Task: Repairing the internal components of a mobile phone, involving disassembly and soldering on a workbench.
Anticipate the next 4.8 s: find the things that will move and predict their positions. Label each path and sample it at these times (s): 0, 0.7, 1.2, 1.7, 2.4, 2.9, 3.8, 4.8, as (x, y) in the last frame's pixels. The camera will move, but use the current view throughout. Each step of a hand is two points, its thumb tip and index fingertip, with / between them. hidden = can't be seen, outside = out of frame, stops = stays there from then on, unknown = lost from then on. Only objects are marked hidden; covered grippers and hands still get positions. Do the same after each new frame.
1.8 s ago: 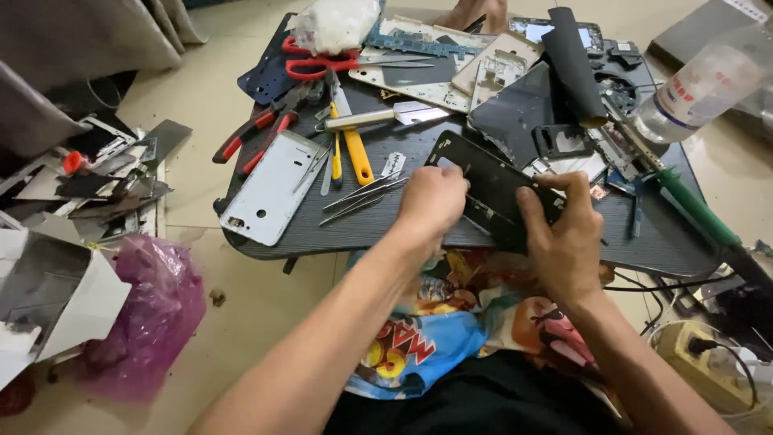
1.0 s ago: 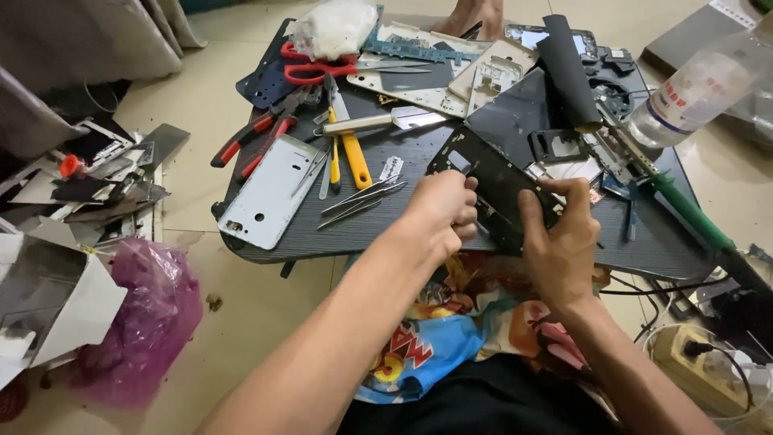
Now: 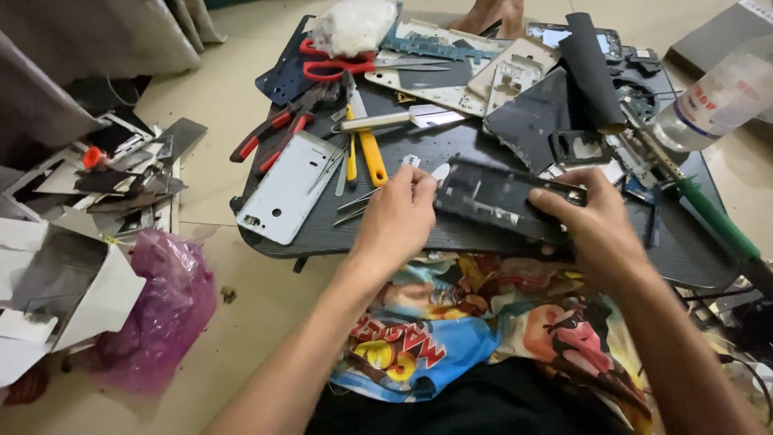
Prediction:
black phone frame: (505, 201) (450, 212) (450, 218) stops
left hand: (426, 184)/(428, 190) (417, 203)/(412, 199) (425, 201)/(414, 199) (428, 199)/(417, 200) (432, 206)/(419, 209) (430, 202)/(419, 204) stops
right hand: (536, 197)/(555, 186) (449, 219)/(465, 182) (434, 244)/(464, 185) stops

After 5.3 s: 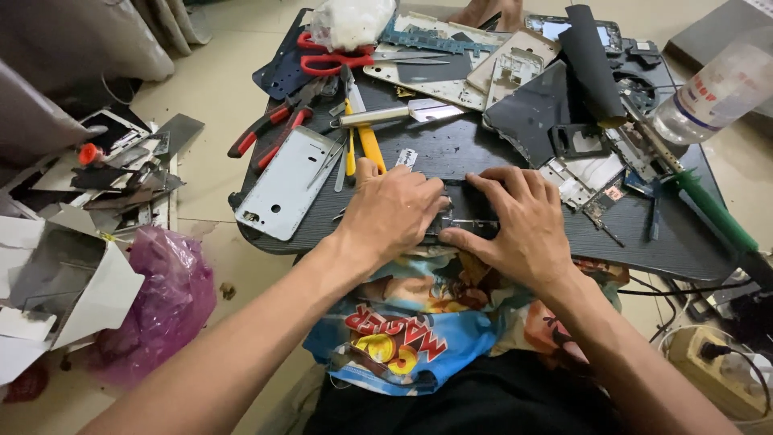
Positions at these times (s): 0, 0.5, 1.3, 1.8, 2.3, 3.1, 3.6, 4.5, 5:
black phone frame: (463, 211) (462, 199) (494, 185) (494, 189) (483, 207) (470, 193) (472, 176) (461, 162) (465, 161)
flat metal pry tool: hidden (436, 179) (437, 164) (459, 178) (481, 193) (492, 201) (489, 186) (480, 187) (476, 188)
left hand: (439, 193)/(430, 199) (431, 172)/(421, 189) (434, 172)/(428, 176) (479, 179)/(471, 185) (470, 198)/(450, 206) (480, 208)/(460, 216) (483, 195)/(458, 207) (476, 200)/(470, 229) (469, 197)/(457, 222)
right hand: (440, 238)/(469, 177) (448, 226)/(483, 177) (524, 157)/(522, 162) (533, 164)/(522, 173) (516, 170)/(510, 176) (526, 166)/(525, 173) (508, 169)/(525, 174) (499, 171)/(501, 190) (500, 173)/(505, 189)

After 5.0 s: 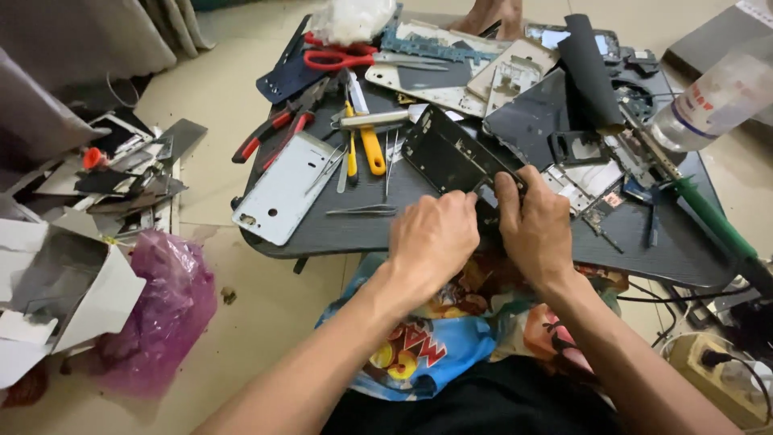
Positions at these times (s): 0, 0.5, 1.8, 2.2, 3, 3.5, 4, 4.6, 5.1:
black phone frame: (465, 163) (471, 161) (465, 159) (465, 165) (466, 186) (462, 196) (464, 208) (484, 205) (476, 206)
flat metal pry tool: (476, 190) (476, 204) (474, 189) (450, 178) (392, 187) (382, 163) (386, 181) (384, 204) (384, 204)
left hand: (468, 198)/(457, 224) (469, 206)/(460, 235) (468, 202)/(447, 216) (448, 186)/(442, 210) (416, 189)/(409, 195) (375, 172)/(384, 184) (398, 190)/(386, 179) (413, 144)/(411, 144) (409, 147)/(416, 143)
right hand: (499, 175)/(504, 191) (506, 172)/(508, 195) (502, 172)/(507, 188) (519, 159)/(511, 195) (496, 180)/(507, 183) (521, 171)/(509, 156) (505, 181)/(508, 159) (535, 164)/(528, 187) (529, 170)/(520, 187)

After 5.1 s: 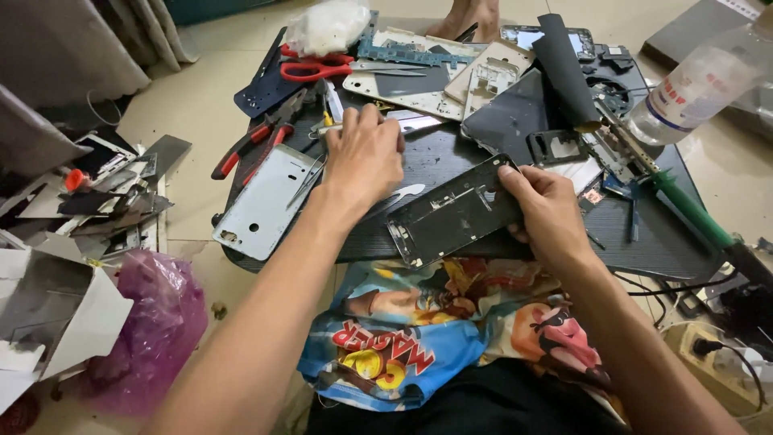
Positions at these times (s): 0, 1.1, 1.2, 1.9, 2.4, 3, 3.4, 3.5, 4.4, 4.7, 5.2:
black phone frame: (457, 210) (459, 192) (460, 192) (462, 190) (462, 193) stops
left hand: (388, 154)/(395, 150) (463, 182)/(467, 184) (461, 180)/(465, 188) (460, 185)/(459, 189) (456, 193)/(457, 197) (455, 188)/(456, 195) (457, 190)/(456, 194) (457, 193)/(457, 196) (459, 196)/(456, 201) (458, 197)/(455, 196) (454, 186)/(446, 198)
right hand: (506, 172)/(498, 189) (496, 178)/(488, 188) (497, 181)/(489, 189) (493, 176)/(487, 192) (495, 180)/(494, 194) stops

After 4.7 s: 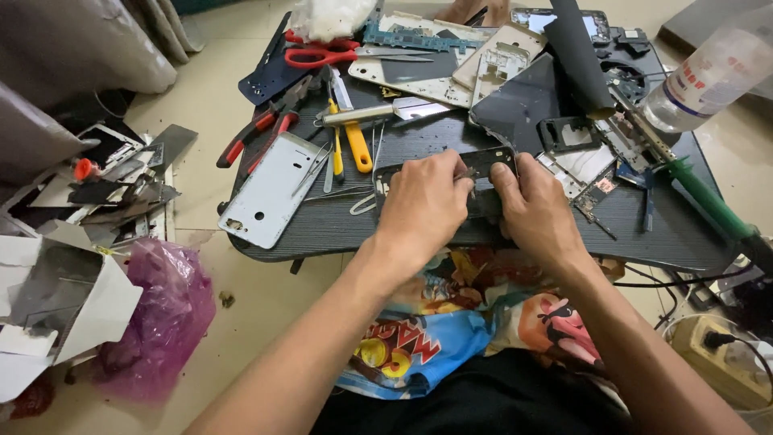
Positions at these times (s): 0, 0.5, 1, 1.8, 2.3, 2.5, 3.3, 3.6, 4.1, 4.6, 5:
black phone frame: (459, 184) (463, 185) (461, 185) (459, 182) (457, 181) (456, 179) (459, 173) (460, 174) (441, 179) (471, 213) (461, 186)
double-edge razor blade: hidden (465, 165) hidden hidden (472, 174) (478, 182) (478, 175) (477, 174) (453, 176) (455, 175) (433, 153)
left hand: (464, 186)/(461, 184) (460, 174)/(452, 187) (467, 176)/(458, 196) (466, 186)/(454, 205) (469, 193)/(465, 212) (476, 199)/(473, 220) (479, 189)/(476, 212) (480, 191)/(483, 206) (454, 190)/(459, 207) (448, 180)/(446, 187) (436, 163)/(441, 170)
right hand: (502, 168)/(501, 190) (501, 171)/(501, 189) (505, 168)/(504, 186) (504, 170)/(509, 183) (509, 166)/(510, 182) (511, 163)/(512, 181) (519, 160)/(517, 176) (526, 161)/(513, 173) (499, 186)/(502, 176) (497, 172)/(492, 186) (518, 140)/(482, 159)

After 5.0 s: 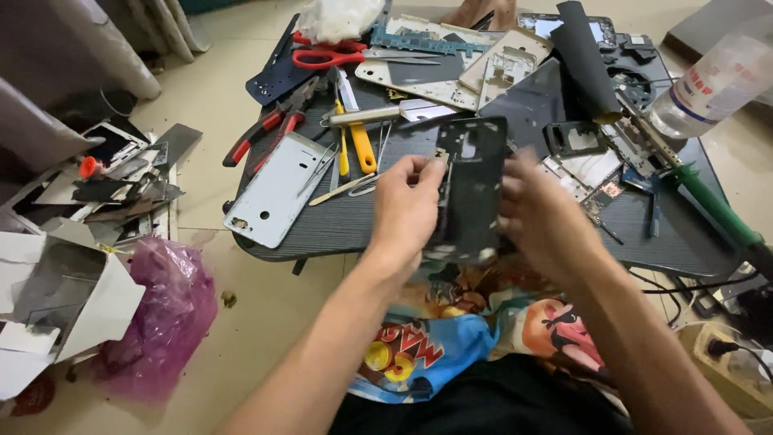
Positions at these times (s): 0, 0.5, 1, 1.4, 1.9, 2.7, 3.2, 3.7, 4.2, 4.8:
black phone frame: (467, 188) (494, 219) (491, 220) (490, 221) stops
double-edge razor blade: (441, 155) (447, 176) (435, 176) (439, 180) (442, 179) (444, 194) (437, 180) (436, 181) (437, 188) (434, 178)
left hand: (443, 165)/(448, 172) (442, 182)/(445, 187) (437, 183)/(432, 191) (436, 182)/(431, 186) (439, 180)/(435, 185) (435, 195)/(436, 207) (433, 186)/(428, 194) stops
right hand: (526, 144)/(488, 162) (488, 201)/(493, 190) (481, 202)/(492, 198) (475, 202)/(489, 202) stops

